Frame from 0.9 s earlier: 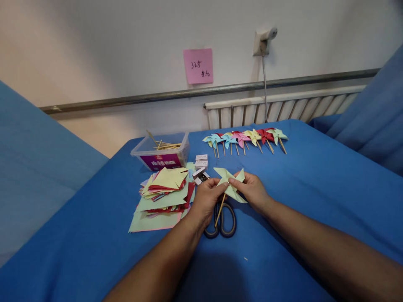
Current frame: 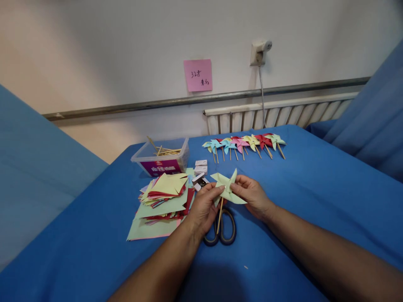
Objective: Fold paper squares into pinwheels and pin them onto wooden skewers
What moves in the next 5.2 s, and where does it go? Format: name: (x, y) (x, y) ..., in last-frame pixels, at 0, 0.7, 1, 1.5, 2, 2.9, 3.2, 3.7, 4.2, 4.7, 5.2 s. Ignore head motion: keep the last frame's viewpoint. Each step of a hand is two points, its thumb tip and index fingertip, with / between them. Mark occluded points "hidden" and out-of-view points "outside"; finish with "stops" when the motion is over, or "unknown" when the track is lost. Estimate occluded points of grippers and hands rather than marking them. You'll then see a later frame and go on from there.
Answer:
light green paper pinwheel on a wooden skewer: (226, 187) (228, 189) (227, 189) (227, 191) (222, 187) (220, 185) (224, 187) (223, 186) (229, 191) (232, 193) (232, 194)
left hand: (225, 187)/(223, 186) (229, 188)/(224, 191) (230, 188)/(223, 193) (231, 190)/(226, 190) (222, 185)/(217, 186) (219, 183)/(216, 183) (223, 185)/(218, 187) (222, 184)/(218, 184) (229, 189)/(227, 188) (232, 191)/(229, 191) (231, 192)/(230, 191)
right hand: (230, 186)/(229, 183) (240, 176)/(236, 170) (231, 188)/(224, 180) (232, 185)/(230, 185) (223, 200)/(227, 183) (228, 190)/(230, 182) (225, 192)/(230, 193) (240, 178)/(232, 184) (235, 181)/(232, 184) (236, 180)/(237, 184) (240, 173)/(235, 178)

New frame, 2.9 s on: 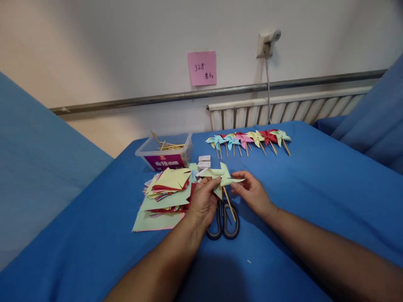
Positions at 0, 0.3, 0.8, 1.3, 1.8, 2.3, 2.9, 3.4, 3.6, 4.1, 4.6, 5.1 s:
light green paper pinwheel on a wooden skewer: (222, 180) (227, 182) (226, 181) (232, 186) (235, 188) (235, 189) (232, 184) (234, 181) stops
left hand: (222, 178)/(218, 178) (226, 180)/(221, 182) (225, 179)/(221, 179) (232, 184)/(230, 183) (235, 186)/(232, 186) (234, 187)/(233, 187) (234, 184)/(227, 187) (228, 179)/(231, 180) (231, 182)/(230, 184) (227, 177)/(231, 180) (229, 180)/(231, 183) (233, 187)/(227, 177)
right hand: (230, 185)/(232, 178) (228, 187)/(232, 188) (243, 174)/(235, 179) (239, 177)/(235, 179) (239, 175)/(240, 180) (244, 168)/(238, 173) (233, 181)/(231, 181) (237, 178)/(231, 177) (236, 178)/(231, 178) (235, 180)/(229, 178) (235, 183)/(231, 182) (236, 176)/(233, 177)

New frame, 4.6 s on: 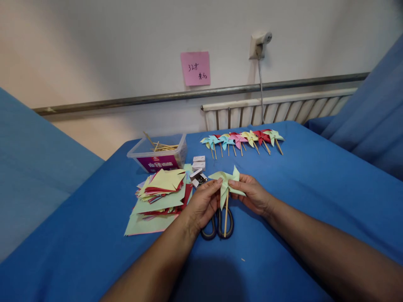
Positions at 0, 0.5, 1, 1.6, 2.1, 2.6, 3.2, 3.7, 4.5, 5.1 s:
left hand: (223, 180)/(225, 183) (228, 187)/(222, 178) (222, 184)/(223, 180) stops

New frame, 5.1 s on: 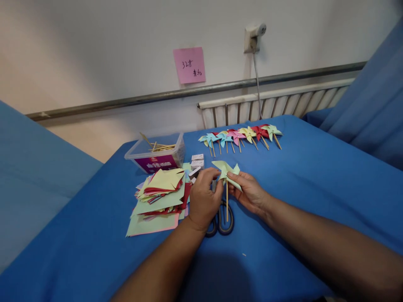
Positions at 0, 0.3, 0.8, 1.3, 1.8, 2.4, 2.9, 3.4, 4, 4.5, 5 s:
light green paper pinwheel on a wooden skewer: (227, 175) (226, 175) (224, 180) (224, 180) (223, 180) (224, 180) (223, 180) (223, 179) (216, 178) stops
left hand: (220, 181)/(222, 174) (222, 181)/(219, 174) (221, 176)/(221, 179) (222, 177)/(220, 180) (225, 178)/(220, 182) (225, 180)/(220, 183) (221, 178)/(218, 183) (225, 181)/(219, 182) (216, 176)/(217, 176) (217, 176)/(215, 176) (215, 175)/(211, 179)
right hand: (228, 174)/(225, 174) (228, 174)/(225, 176) (227, 177)/(223, 177) (225, 177)/(223, 178) (225, 179)/(222, 176) (224, 179)/(221, 175) (224, 178)/(222, 175) (224, 180)/(221, 176) (222, 186)/(218, 186) (217, 193)/(217, 191) (221, 183)/(223, 183)

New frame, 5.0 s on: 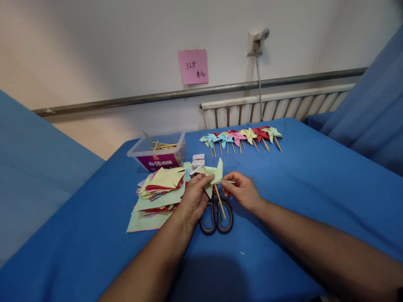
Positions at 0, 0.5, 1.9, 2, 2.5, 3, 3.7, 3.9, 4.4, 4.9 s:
light green paper pinwheel on a wooden skewer: (215, 177) (211, 175) (223, 181) (224, 182) (224, 183) (225, 188) (216, 178) (216, 177) (212, 176) (212, 176)
left hand: (216, 175)/(211, 178) (212, 173)/(206, 176) (222, 180)/(221, 180) (224, 180)/(222, 181) (225, 181)/(221, 184) (229, 185)/(229, 187) (218, 176)/(218, 176) (218, 176)/(218, 176) (214, 174)/(213, 175) (213, 173)/(213, 172)
right hand: (221, 182)/(223, 183) (225, 177)/(223, 176) (226, 179)/(223, 178) (225, 180)/(222, 178) (233, 167)/(228, 177) (231, 169)/(229, 177) (222, 184)/(224, 185) (222, 183)/(224, 184) (221, 182)/(222, 178) (225, 174)/(225, 178)

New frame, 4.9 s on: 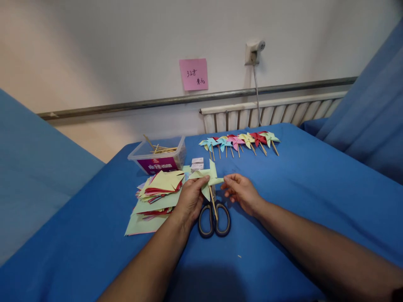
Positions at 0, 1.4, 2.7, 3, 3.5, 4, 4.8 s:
light green paper pinwheel on a wooden skewer: (211, 179) (218, 184) (223, 187) (222, 186) (222, 187) (219, 183) (220, 184)
left hand: (212, 176)/(212, 175) (217, 180)/(216, 180) (223, 184)/(222, 184) (223, 184)/(221, 183) (222, 184)/(221, 183) (219, 181)/(216, 181) (220, 182)/(217, 182)
right hand: (224, 177)/(224, 181) (229, 175)/(223, 174) (228, 179)/(230, 181) (233, 172)/(228, 172) (232, 170)/(230, 176) (223, 183)/(226, 185) (226, 179)/(228, 184)

